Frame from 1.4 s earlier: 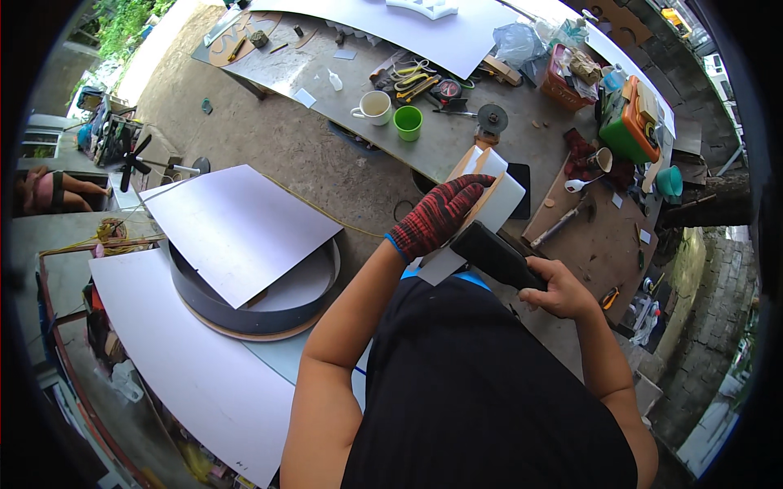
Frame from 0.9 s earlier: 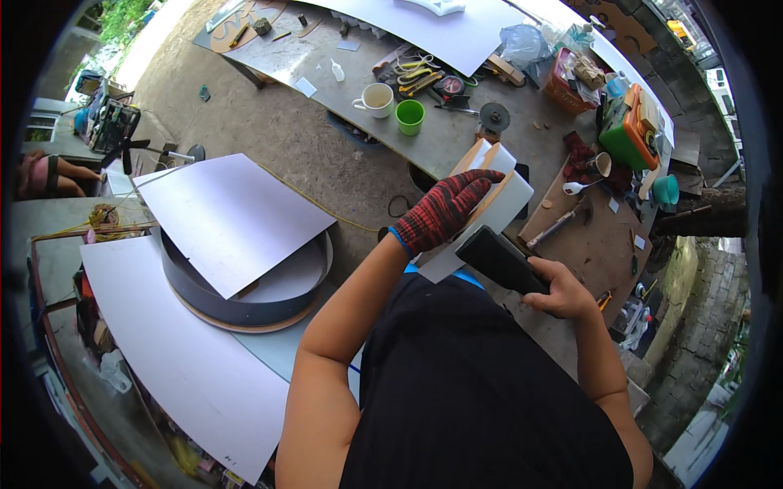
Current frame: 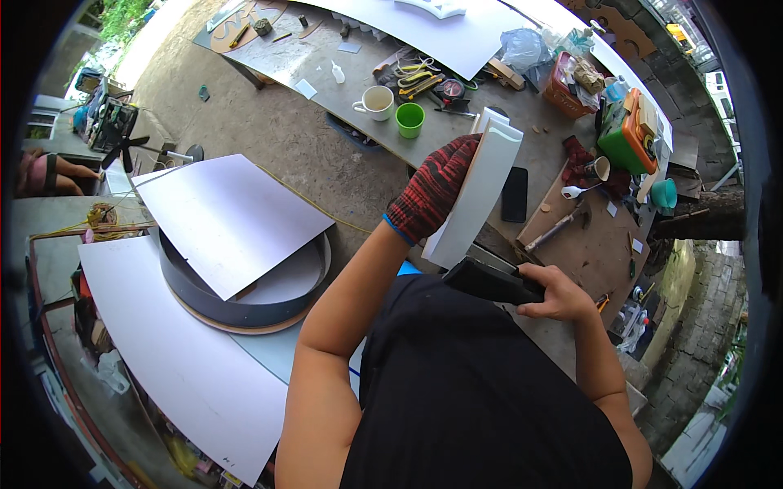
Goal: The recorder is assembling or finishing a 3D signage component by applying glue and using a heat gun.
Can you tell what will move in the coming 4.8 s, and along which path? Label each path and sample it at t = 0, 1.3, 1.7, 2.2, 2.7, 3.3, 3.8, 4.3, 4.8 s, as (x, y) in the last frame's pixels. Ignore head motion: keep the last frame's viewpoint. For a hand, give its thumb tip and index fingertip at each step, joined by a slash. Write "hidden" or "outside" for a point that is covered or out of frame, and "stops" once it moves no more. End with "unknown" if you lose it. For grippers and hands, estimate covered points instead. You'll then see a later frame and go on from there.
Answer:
white 3D sign letter with brown backing: (475, 189) (443, 125) (467, 102) (489, 87) (468, 113) (450, 116) (440, 112) (440, 118) (442, 120)
black flat iron (hair straightener): (499, 282) (495, 240) (521, 221) (542, 215) (512, 233) (494, 228) (474, 224) (471, 227) (473, 231)
left hand: (482, 179)/(487, 143) (416, 123)/(425, 102) (455, 92)/(457, 76) (487, 81)/(478, 58) (439, 105)/(463, 96) (417, 103)/(446, 100) (447, 118)/(421, 85) (449, 130)/(416, 83) (468, 142)/(431, 93)
right hand: (519, 311)/(518, 278) (502, 287)/(489, 264) (537, 262)/(504, 243) (561, 257)/(519, 238) (522, 277)/(504, 260) (501, 279)/(495, 266) (487, 276)/(479, 251) (479, 280)/(469, 251) (479, 288)/(472, 259)

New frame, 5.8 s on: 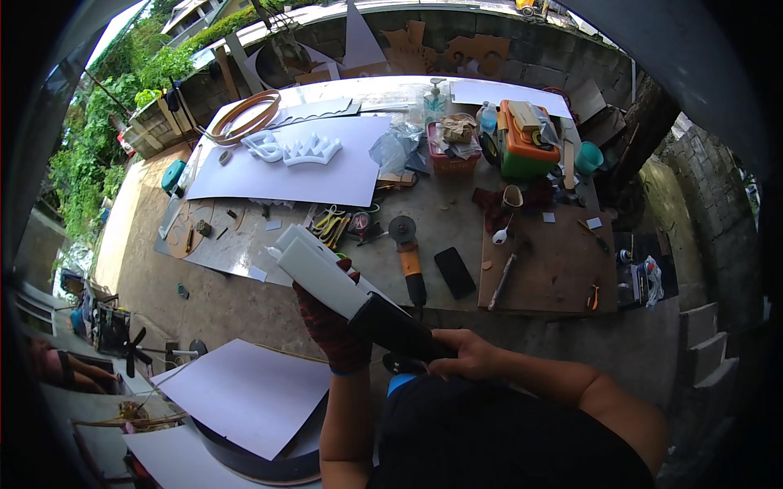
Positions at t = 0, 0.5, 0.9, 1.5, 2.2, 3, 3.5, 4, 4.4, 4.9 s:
black flat iron (hair straightener): (404, 333) (414, 327) (417, 324) (417, 322) (416, 323) (420, 315) (414, 320) (405, 321) stops
left hand: (328, 279)/(311, 258) (302, 278)/(322, 254) (303, 274)/(325, 249) (298, 274)/(325, 248) (302, 274)/(325, 248) (345, 272)/(311, 260) (316, 278)/(326, 259) (323, 281)/(324, 264) (309, 276)/(314, 260) (318, 271)/(314, 255)
right hand: (431, 370)/(423, 357) (438, 365)/(425, 347) (440, 360)/(429, 345) (439, 358)/(427, 342) (438, 363)/(427, 345) (444, 349)/(427, 335) (435, 351)/(424, 338) (427, 353)/(417, 340) stops

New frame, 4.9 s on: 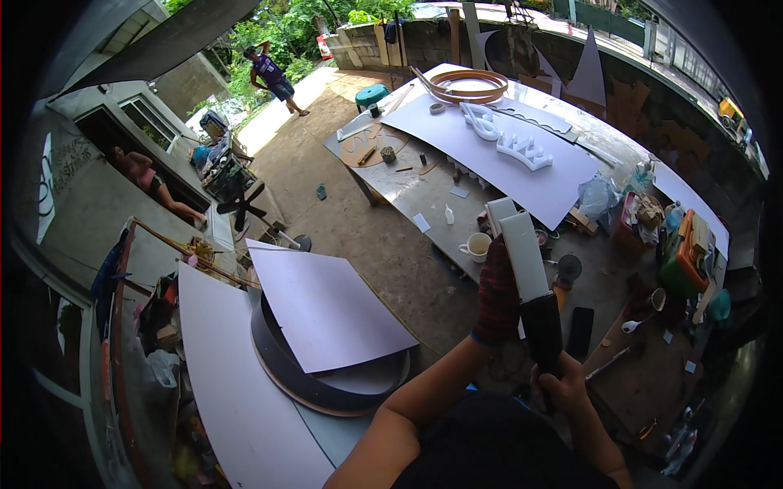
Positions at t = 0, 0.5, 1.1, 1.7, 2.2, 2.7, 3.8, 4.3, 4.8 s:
white 3D sign letter with brown backing: (520, 252) (512, 249) (506, 253) (503, 243) (506, 251) (504, 250) (516, 248) stops
black flat iron (hair straightener): (543, 339) (535, 337) (527, 340) (511, 350) (525, 349) (526, 346) (535, 343) stops
left hand: (514, 257)/(513, 241) (499, 247)/(510, 234) (495, 253)/(497, 228) (474, 255)/(479, 213) (482, 260)/(497, 228) (476, 256)/(499, 231) (495, 252)/(512, 230) (501, 251)/(514, 229) (482, 239)/(515, 223)
right hand: (540, 375)/(537, 357) (533, 380)/(533, 357) (530, 384)/(531, 359) (517, 390)/(529, 356) (524, 390)/(531, 362) (525, 387)/(532, 365) (534, 381)/(538, 365) stops

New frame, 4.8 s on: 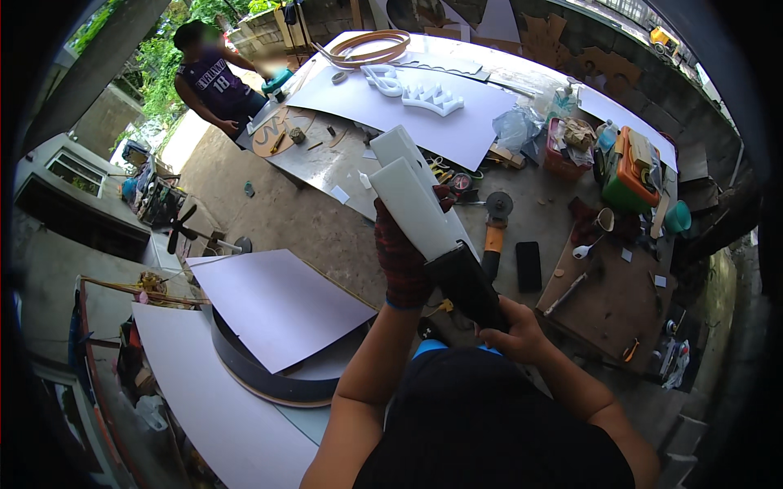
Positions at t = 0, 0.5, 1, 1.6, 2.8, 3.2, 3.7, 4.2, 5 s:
white 3D sign letter with brown backing: (416, 198) (414, 197) (400, 195) (406, 193) (402, 191) (398, 202) (377, 192) (385, 190) (391, 179)
black flat iron (hair straightener): (470, 292) (474, 293) (449, 311) (462, 298) (470, 293) (463, 297) (452, 288) (442, 295) (451, 297)
left hand: (373, 204)/(412, 177) (406, 209)/(405, 177) (363, 233)/(368, 174) (371, 214)/(389, 167) (374, 209)/(397, 169) (397, 208)/(402, 189) (344, 204)/(380, 174) (356, 207)/(372, 166) (358, 221)/(373, 161)
right hand: (480, 335)/(478, 311) (483, 336)/(481, 312) (469, 344)/(473, 306) (475, 342)/(476, 304) (475, 335)/(479, 305) (468, 334)/(472, 304) (458, 328)/(462, 295) (456, 331)/(459, 297) (462, 337)/(465, 301)

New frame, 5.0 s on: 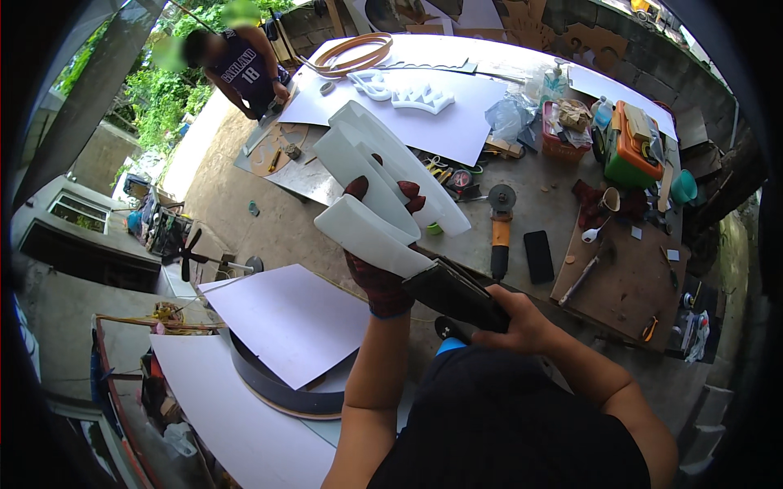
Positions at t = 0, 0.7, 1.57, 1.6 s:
white 3D sign letter with brown backing: (382, 191) (371, 194) (443, 194) (450, 192)
black flat iron (hair straightener): (460, 298) (466, 291) (519, 267) (519, 265)
left hand: (352, 238)/(362, 174) (338, 229)/(359, 173) (437, 209)/(442, 186) (444, 209)/(449, 185)
right hand: (475, 338)/(474, 301) (475, 333)/(476, 291) (551, 302)/(531, 256) (553, 301)/(533, 256)

